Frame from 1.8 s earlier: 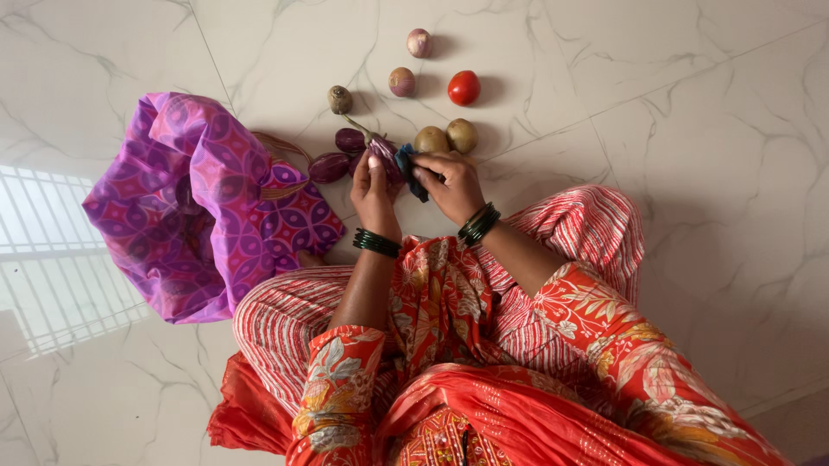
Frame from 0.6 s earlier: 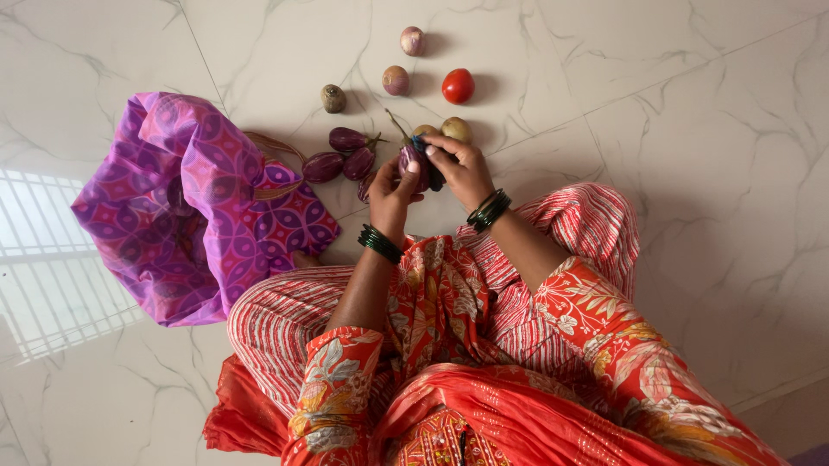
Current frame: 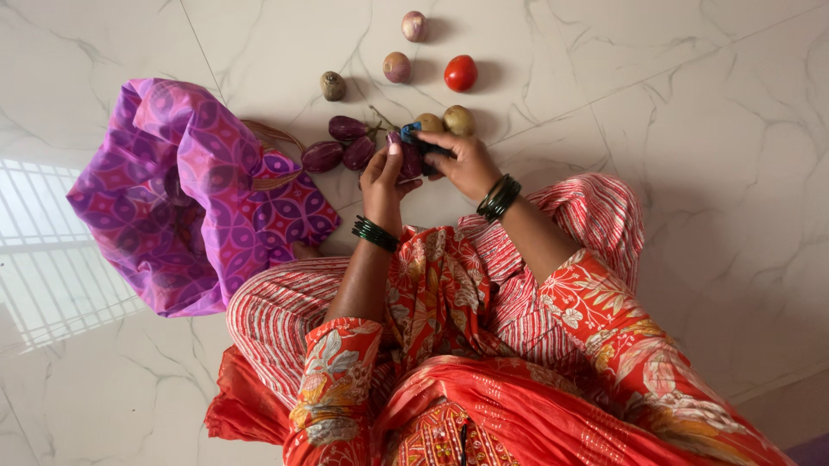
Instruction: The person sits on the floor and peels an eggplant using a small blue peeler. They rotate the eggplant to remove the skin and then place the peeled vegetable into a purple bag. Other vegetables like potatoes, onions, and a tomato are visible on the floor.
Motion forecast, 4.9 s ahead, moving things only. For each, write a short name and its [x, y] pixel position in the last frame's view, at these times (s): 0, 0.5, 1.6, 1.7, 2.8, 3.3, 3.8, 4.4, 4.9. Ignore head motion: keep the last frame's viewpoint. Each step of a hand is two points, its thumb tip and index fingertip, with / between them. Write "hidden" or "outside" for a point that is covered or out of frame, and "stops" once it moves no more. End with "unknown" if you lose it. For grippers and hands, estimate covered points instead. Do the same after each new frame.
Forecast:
small striped purple eggplant: [405, 155] [396, 158] [390, 152] [384, 153] [406, 155] [414, 158] [387, 156] [381, 150] [400, 154]
small blue and black cloth-like peeler: [416, 137] [417, 164] [405, 148] [398, 164] [414, 144] [424, 149] [404, 159] [397, 167] [416, 148]
left hand: [393, 145]/[406, 143] [390, 157]/[385, 142] [377, 150]/[382, 136] [371, 153]/[376, 139] [392, 148]/[393, 134] [400, 148]/[412, 143] [376, 148]/[381, 136] [369, 147]/[373, 137] [387, 150]/[389, 138]
right hand: [426, 158]/[413, 133] [413, 175]/[415, 165] [413, 158]/[408, 142] [409, 170]/[404, 158] [425, 147]/[420, 135] [433, 145]/[425, 134] [415, 166]/[407, 150] [410, 172]/[401, 161] [426, 151]/[419, 138]

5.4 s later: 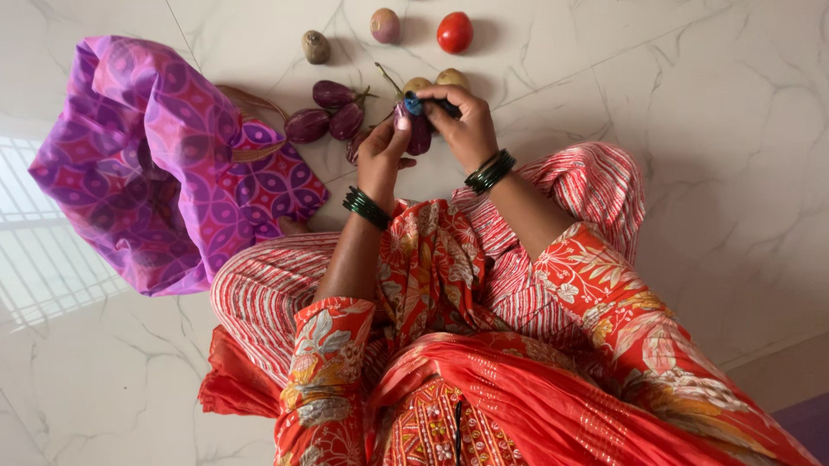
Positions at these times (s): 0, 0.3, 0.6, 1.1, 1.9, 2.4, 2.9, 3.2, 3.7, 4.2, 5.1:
small striped purple eggplant: [413, 129] [376, 125] [402, 136] [372, 130] [398, 135] [333, 116] [325, 141] [321, 159] stops
small blue and black cloth-like peeler: [421, 105] [397, 136] [416, 119] [398, 127] [415, 115] [403, 136] [401, 133] [401, 134] [396, 141] [396, 153] [404, 149]
purple patterned bag: [171, 166] [171, 166] [171, 166] [171, 166] [171, 166] [171, 166] [171, 166] [171, 166] [184, 166] [188, 173] [203, 183]
left hand: [404, 122]/[411, 115] [367, 122]/[364, 106] [398, 121]/[407, 124] [368, 112]/[380, 106] [384, 117]/[402, 117] [330, 108]/[337, 94] [332, 143]/[318, 124] [312, 124]/[299, 110] [102, 157]/[99, 151] [209, 187]/[156, 153] [194, 167]/[142, 168]
right hand: [424, 108]/[417, 96] [406, 140]/[399, 128] [421, 116]/[415, 103] [408, 130]/[401, 115] [419, 115]/[412, 102] [409, 141]/[400, 127] [406, 137]/[398, 123] [409, 137]/[400, 123] [402, 142]/[392, 128] [402, 154]/[395, 140] [413, 151]/[406, 137]

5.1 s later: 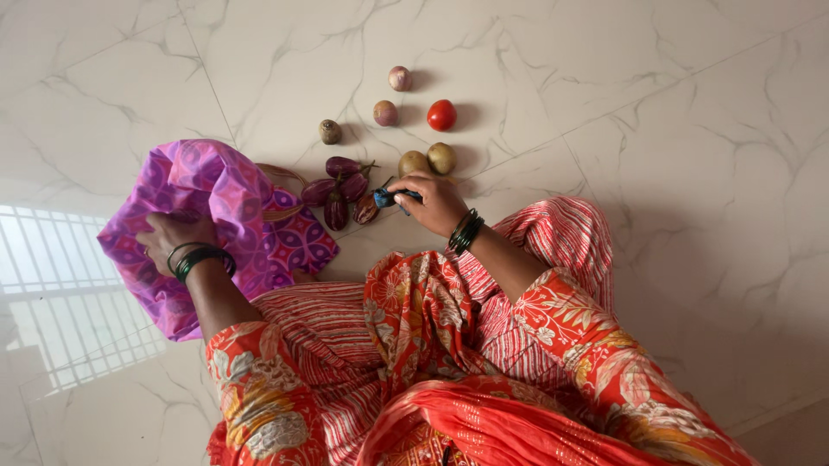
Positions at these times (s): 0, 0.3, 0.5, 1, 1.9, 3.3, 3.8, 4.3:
plump purple eggplant with long stem: hidden [113, 229] [237, 180] [383, 171] [383, 200] [358, 188] [383, 193] [346, 183]
small blue and black cloth-like peeler: [390, 198] [391, 193] [382, 187] [402, 160] [402, 183] [370, 188] [390, 168] [362, 192]
purple patterned bag: [211, 236] [173, 234] stops
left hand: [204, 221]/[158, 224] [137, 218]/[83, 232] [256, 185]/[198, 169] [394, 171]/[362, 152] [375, 188]/[369, 182] [347, 183]/[351, 173] [371, 186]/[367, 168] [335, 180]/[338, 164]
right hand: [398, 199]/[391, 187] [397, 194]/[391, 181] [389, 189]/[382, 176] [412, 158]/[400, 148] [387, 185]/[386, 172] [375, 195]/[374, 184] [395, 173]/[386, 152] [373, 198]/[368, 183]

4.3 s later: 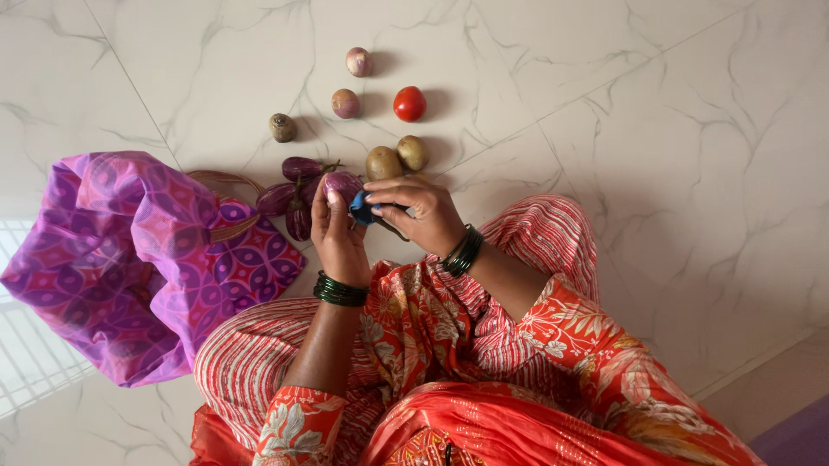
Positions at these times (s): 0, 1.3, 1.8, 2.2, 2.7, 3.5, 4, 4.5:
plump purple eggplant with long stem: [345, 194] [371, 197] [384, 202] [345, 186] [376, 185] [379, 200] [362, 191] [375, 195]
small blue and black cloth-like peeler: [365, 207] [395, 190] [396, 185] [371, 196] [389, 169] [393, 182] [384, 189] [389, 184]
left hand: [333, 193]/[333, 174] [358, 194]/[353, 176] [368, 196]/[372, 181] [332, 190]/[327, 174] [357, 181]/[364, 166] [359, 189]/[373, 182] [353, 193]/[350, 181] [359, 187]/[369, 180]
right hand: [377, 211]/[372, 198] [396, 192]/[383, 168] [400, 182]/[385, 169] [381, 200]/[368, 185] [395, 169]/[381, 156] [392, 180]/[386, 166] [380, 196]/[381, 184] [391, 190]/[380, 170]

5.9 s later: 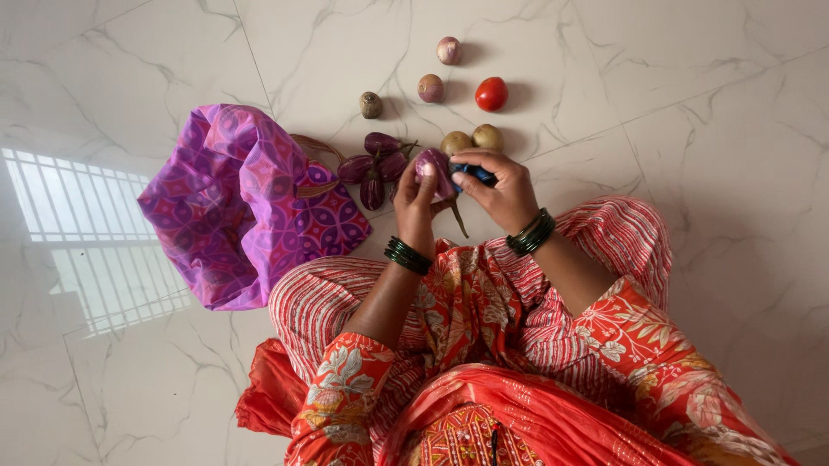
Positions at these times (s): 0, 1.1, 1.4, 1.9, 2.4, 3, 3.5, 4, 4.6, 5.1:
plump purple eggplant with long stem: [435, 175] [453, 182] [434, 170] [450, 182] [421, 170] [446, 175] [424, 169] [436, 167] [460, 181] [428, 173]
small blue and black cloth-like peeler: [468, 173] [459, 160] [456, 160] [462, 156] [449, 178] [463, 155] [454, 175] [467, 164] [470, 152] [457, 178]
left hand: [429, 167]/[425, 156] [442, 174]/[442, 162] [424, 167]/[410, 149] [438, 171]/[443, 161] [408, 165]/[413, 155] [431, 168]/[430, 159] [416, 164]/[419, 160] [429, 167]/[418, 149] [462, 181]/[448, 152] [419, 171]/[420, 157]
right hand: [456, 177]/[455, 158] [465, 171]/[458, 149] [463, 173]/[454, 151] [469, 167]/[461, 148] [453, 193]/[443, 174] [466, 164]/[457, 147] [457, 188]/[447, 170] [465, 172]/[459, 154] [481, 163]/[471, 146] [463, 195]/[453, 176]

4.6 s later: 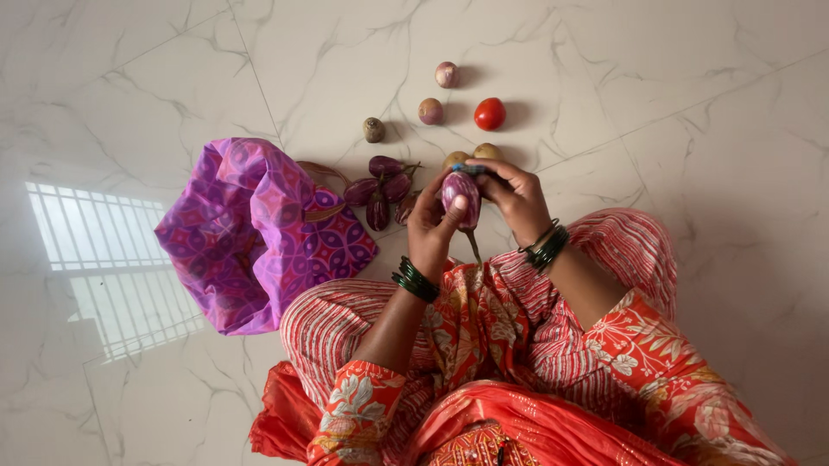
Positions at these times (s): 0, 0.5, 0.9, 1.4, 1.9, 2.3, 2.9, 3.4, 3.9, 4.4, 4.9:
plump purple eggplant with long stem: [460, 199] [429, 192] [460, 203] [427, 190] [432, 188] [445, 194] [422, 192] [459, 204] [429, 194] [435, 195] [459, 205]
small blue and black cloth-like peeler: [469, 171] [457, 197] [474, 183] [457, 198] [461, 189] [467, 184] [453, 207] [470, 181] [455, 199] [461, 190] [473, 182]
left hand: [461, 200]/[448, 171] [420, 191]/[421, 176] [449, 196]/[446, 183] [418, 186]/[417, 172] [424, 189]/[416, 171] [438, 192]/[432, 177] [412, 187]/[407, 172] [449, 191]/[455, 185] [416, 184]/[422, 179] [421, 186]/[415, 172] [446, 192]/[448, 184]
right hand: [480, 182]/[470, 165] [464, 213]/[453, 195] [478, 188]/[469, 172] [460, 207]/[452, 191] [465, 198]/[455, 180] [472, 195]/[464, 175] [461, 217]/[448, 202] [474, 187]/[464, 170] [460, 209]/[449, 192] [466, 197]/[457, 178] [477, 187]/[468, 171]

